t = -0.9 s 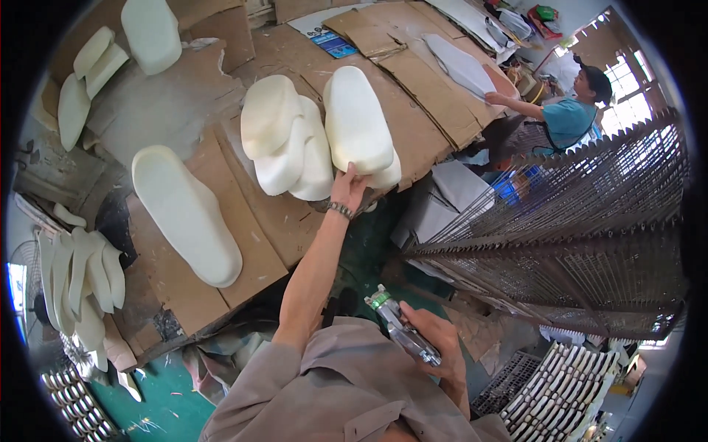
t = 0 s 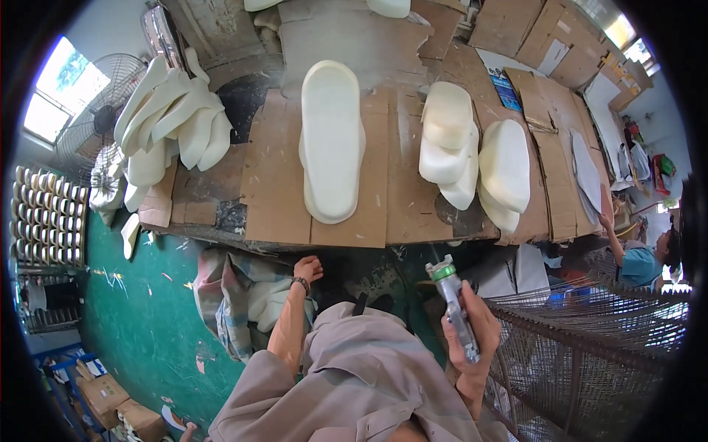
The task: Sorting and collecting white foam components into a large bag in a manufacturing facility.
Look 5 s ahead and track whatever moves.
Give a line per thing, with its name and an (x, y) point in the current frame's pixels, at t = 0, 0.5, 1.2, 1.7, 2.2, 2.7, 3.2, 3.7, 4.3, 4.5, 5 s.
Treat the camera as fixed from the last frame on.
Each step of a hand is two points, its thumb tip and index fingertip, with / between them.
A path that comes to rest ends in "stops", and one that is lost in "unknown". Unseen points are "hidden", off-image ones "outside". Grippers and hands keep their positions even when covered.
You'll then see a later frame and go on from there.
silver spray gun with green collar: (455, 309) (450, 332) (459, 358) (476, 363) (497, 343) (477, 307) (470, 306) (472, 310) (478, 313) (476, 312) (468, 296)
long white foam pad: (331, 141) (331, 141) (331, 141) (331, 141) (330, 141) (333, 136) (340, 132) (381, 100) (464, 85) (467, 89) (470, 102)
left hand: (317, 259)/(316, 255) (304, 306)/(305, 309) (317, 296)/(316, 292) (317, 251)/(313, 244) (321, 208)/(316, 206) (322, 203)/(311, 205) (343, 202)/(305, 190) (354, 156)/(328, 154) (442, 119)/(404, 111) (472, 122)/(435, 106) (459, 135)/(435, 108)
right hand: (446, 320)/(463, 285) (448, 337)/(465, 304) (458, 368)/(464, 338) (471, 374)/(479, 343) (491, 353)/(504, 324) (475, 330)/(486, 283) (472, 323)/(477, 281) (472, 327)/(484, 288) (471, 332)/(491, 294) (470, 331)/(488, 294) (463, 310)/(478, 275)

